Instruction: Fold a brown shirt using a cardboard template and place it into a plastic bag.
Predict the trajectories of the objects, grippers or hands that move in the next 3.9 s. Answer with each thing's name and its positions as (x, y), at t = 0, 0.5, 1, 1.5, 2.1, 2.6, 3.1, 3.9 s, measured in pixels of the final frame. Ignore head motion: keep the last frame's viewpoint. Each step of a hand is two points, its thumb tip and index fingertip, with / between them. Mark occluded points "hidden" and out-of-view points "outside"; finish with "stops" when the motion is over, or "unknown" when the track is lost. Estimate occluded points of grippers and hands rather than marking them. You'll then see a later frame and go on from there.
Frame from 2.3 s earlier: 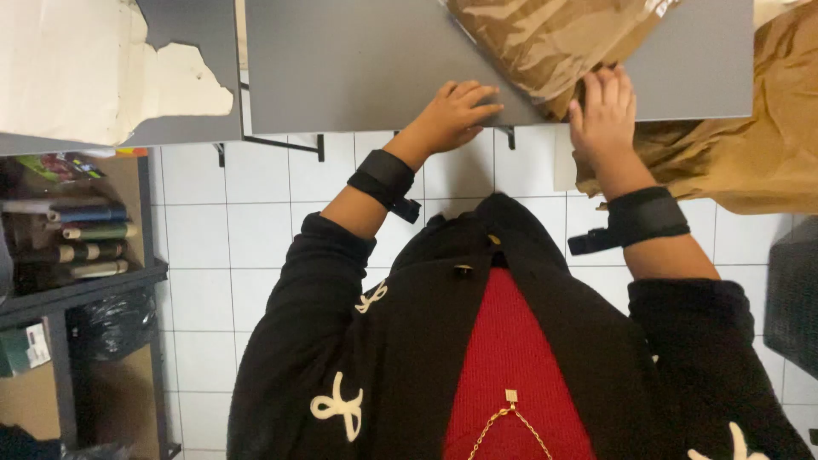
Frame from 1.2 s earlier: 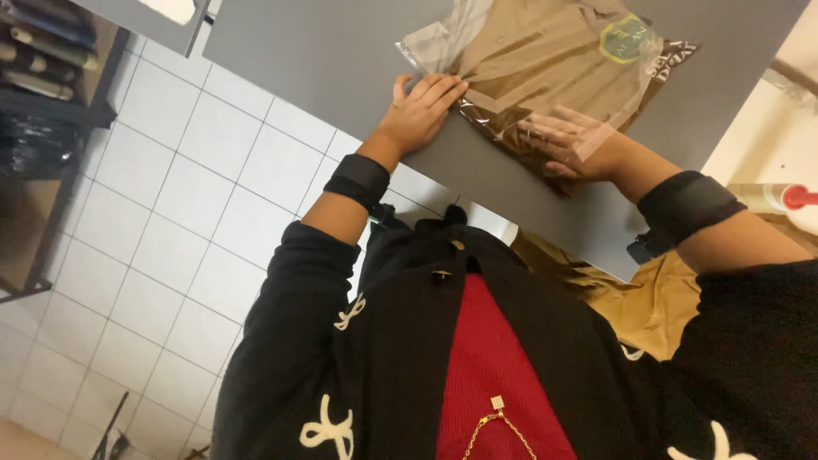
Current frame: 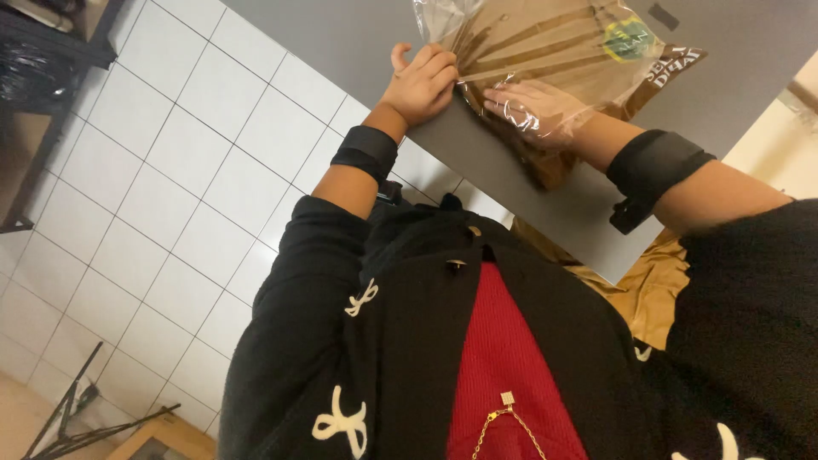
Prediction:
folded brown shirt: (565, 74) (556, 85) (543, 77) (531, 84) (535, 117) (541, 126) (529, 94) (651, 118)
clear plastic bag with green logo: (550, 61) (546, 73) (529, 67) (511, 69) (506, 105) (518, 112) (505, 82) (632, 113)
left hand: (450, 83)/(452, 79) (453, 83)/(459, 64) (437, 103)/(446, 62) (424, 60)/(428, 39) (485, 14)/outside (503, 31)/(513, 6) (501, 197)/(549, 165) (595, 58)/(593, 56)
right hand: (516, 121)/(487, 102) (506, 130)/(465, 108) (525, 147)/(484, 122) (563, 66)/(568, 42) (544, 135)/(570, 37) (625, 149)/(640, 106) (585, 211)/(595, 174) (589, 198)/(622, 154)

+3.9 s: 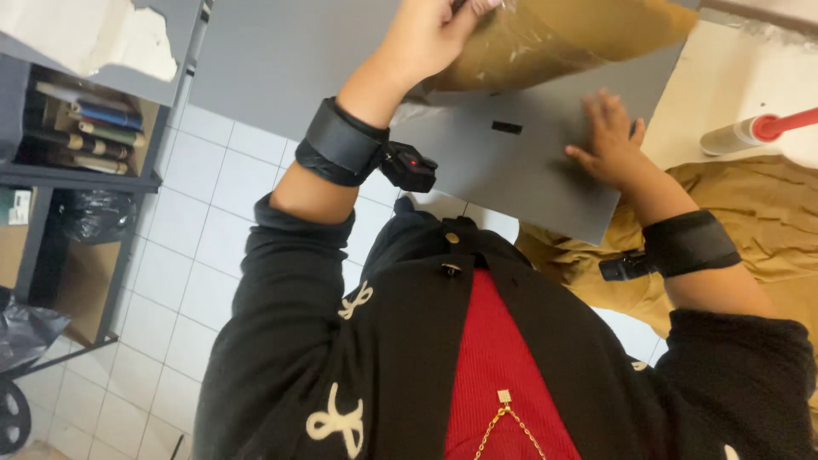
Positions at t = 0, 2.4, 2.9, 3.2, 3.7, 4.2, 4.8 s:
folded brown shirt: (562, 36) (481, 61) (493, 36) (494, 57) (506, 49) outside (475, 96)
clear plastic bag with green logo: (543, 38) (478, 37) (486, 20) (494, 36) (509, 30) outside (474, 113)
right hand: (569, 151)/(587, 99) (548, 91)/(550, 51) outside/(610, 11) (633, 19)/(615, 5) (652, 64)/outside unknown

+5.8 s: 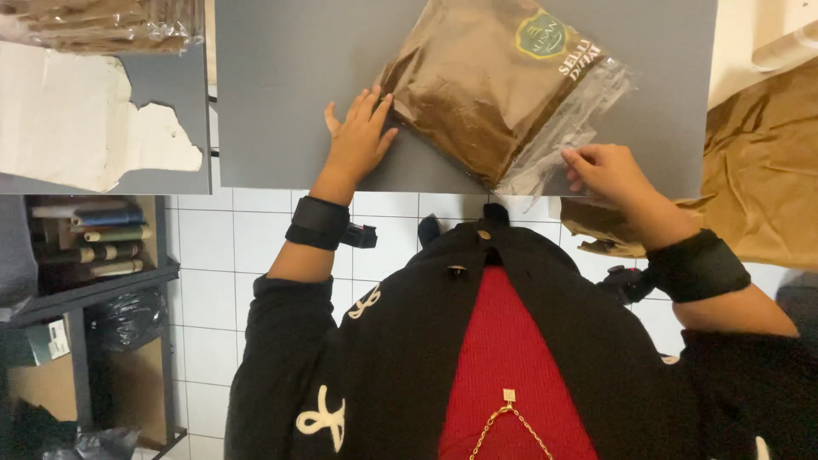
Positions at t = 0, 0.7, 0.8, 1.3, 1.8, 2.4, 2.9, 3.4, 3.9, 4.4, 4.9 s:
folded brown shirt: (492, 87) (467, 97) (466, 99) (464, 116) (461, 122) (485, 116) (483, 130) (487, 125) (441, 147) (475, 123) outside
clear plastic bag with green logo: (509, 96) (491, 95) (487, 97) (484, 112) (480, 121) (506, 117) (500, 129) (507, 123) (456, 145) (489, 120) outside
left hand: (393, 132)/(389, 97) (395, 152)/(379, 143) (396, 153)/(381, 147) (395, 160)/(381, 148) (393, 166)/(381, 145) (383, 134)/(376, 116) (427, 55)/(417, 40) (418, 61)/(412, 43) (516, 66)/(505, 48) (526, 10)/(523, 12) outside
right hand: (566, 154)/(570, 167) (596, 127)/(594, 126) (597, 128)/(591, 127) (544, 159)/(548, 158) (542, 166)/(554, 165) (592, 114)/(584, 99) (572, 77)/(573, 79) (600, 77)/(596, 82) (533, 224)/(520, 230) (555, 199)/(550, 195) outside

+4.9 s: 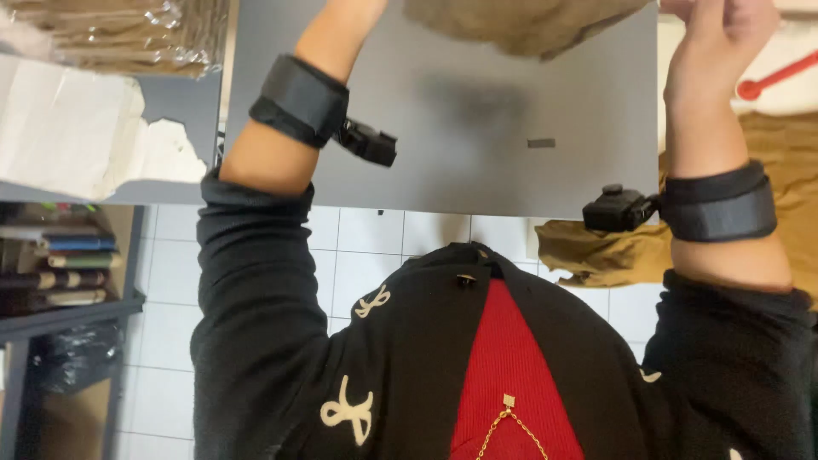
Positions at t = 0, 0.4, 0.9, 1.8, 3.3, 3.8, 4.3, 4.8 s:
folded brown shirt: (524, 23) (468, 101) (472, 133) (521, 131) hidden hidden outside outside
clear plastic bag with green logo: (527, 23) (467, 116) (472, 142) (521, 133) hidden hidden outside outside
left hand: outside (400, 167)/(403, 161) (395, 209)/(403, 198) (452, 170)/(441, 169) (198, 192)/(191, 187) (212, 161)/(197, 142) (225, 182)/(208, 162) (223, 183)/(207, 164)
right hand: outside (553, 188)/(541, 180) (542, 215)/(539, 214) (591, 187)/(620, 176) unknown

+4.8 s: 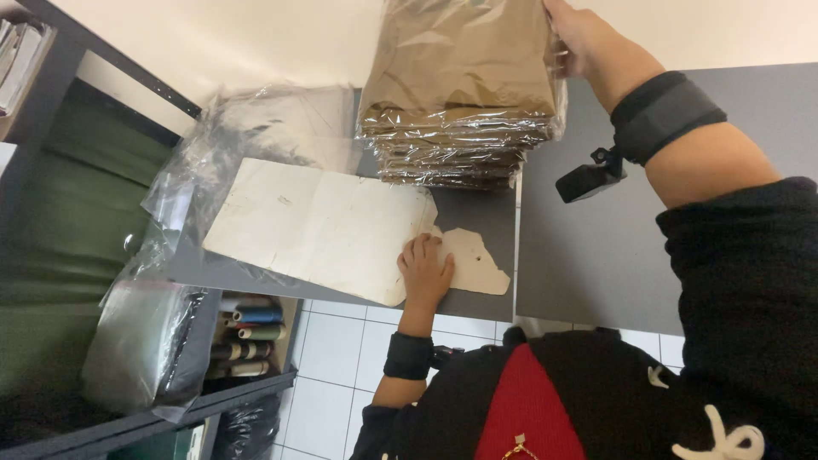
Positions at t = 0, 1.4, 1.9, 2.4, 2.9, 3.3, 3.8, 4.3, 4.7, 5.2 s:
folded brown shirt: (463, 54) (489, 73) (472, 66) (493, 56) (503, 55) (512, 50) (509, 58) (503, 55) (505, 47) (506, 46)
clear plastic bag with green logo: (467, 54) (496, 74) (480, 66) (502, 56) (511, 57) (521, 53) (514, 59) (511, 57) (511, 49) (513, 48)
left hand: (449, 257)/(437, 240) (549, 167)/(549, 151) (538, 173)/(549, 154) (537, 138)/(551, 107) (538, 149)/(561, 140) (533, 145)/(545, 136) (534, 134)/(537, 135) (543, 114)/(574, 112) (559, 111)/(570, 99) (545, 123)/(560, 110)
right hand: outside/(543, 32) (535, 26)/(525, 9) (566, 3)/(581, 4) outside/(540, 10) (571, 34)/(578, 12) (613, 25)/(604, 16) (552, 37)/(544, 37) (542, 15)/(550, 2) outside outside

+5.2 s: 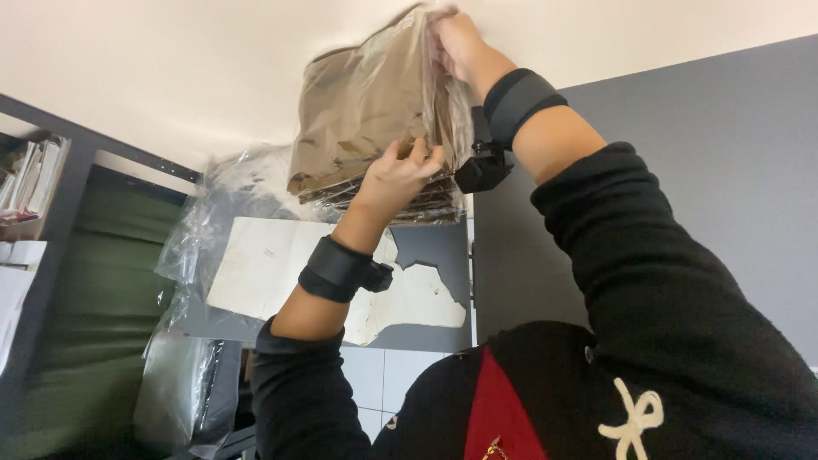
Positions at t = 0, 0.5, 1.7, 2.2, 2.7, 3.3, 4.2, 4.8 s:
folded brown shirt: (364, 105) (357, 101) (326, 169) (326, 169) (326, 169) (352, 134) (349, 132) (340, 129)
clear plastic bag with green logo: (373, 105) (367, 100) (341, 168) (341, 168) (341, 168) (361, 132) (359, 130) (351, 129)
left hand: (422, 163)/(429, 151) (430, 164)/(427, 149) (369, 202)/(374, 173) (407, 195)/(418, 178) (403, 182)/(411, 170) (402, 177)/(411, 166) (420, 201)/(427, 187) (423, 198)/(430, 195)
right hand: (432, 24)/(427, 17) (449, 64)/(454, 63) (490, 213)/(477, 195) (529, 245)/(526, 225) (491, 157)/(482, 148) (438, 60)/(430, 76) (438, 36)/(419, 53) (449, 99)/(447, 100)

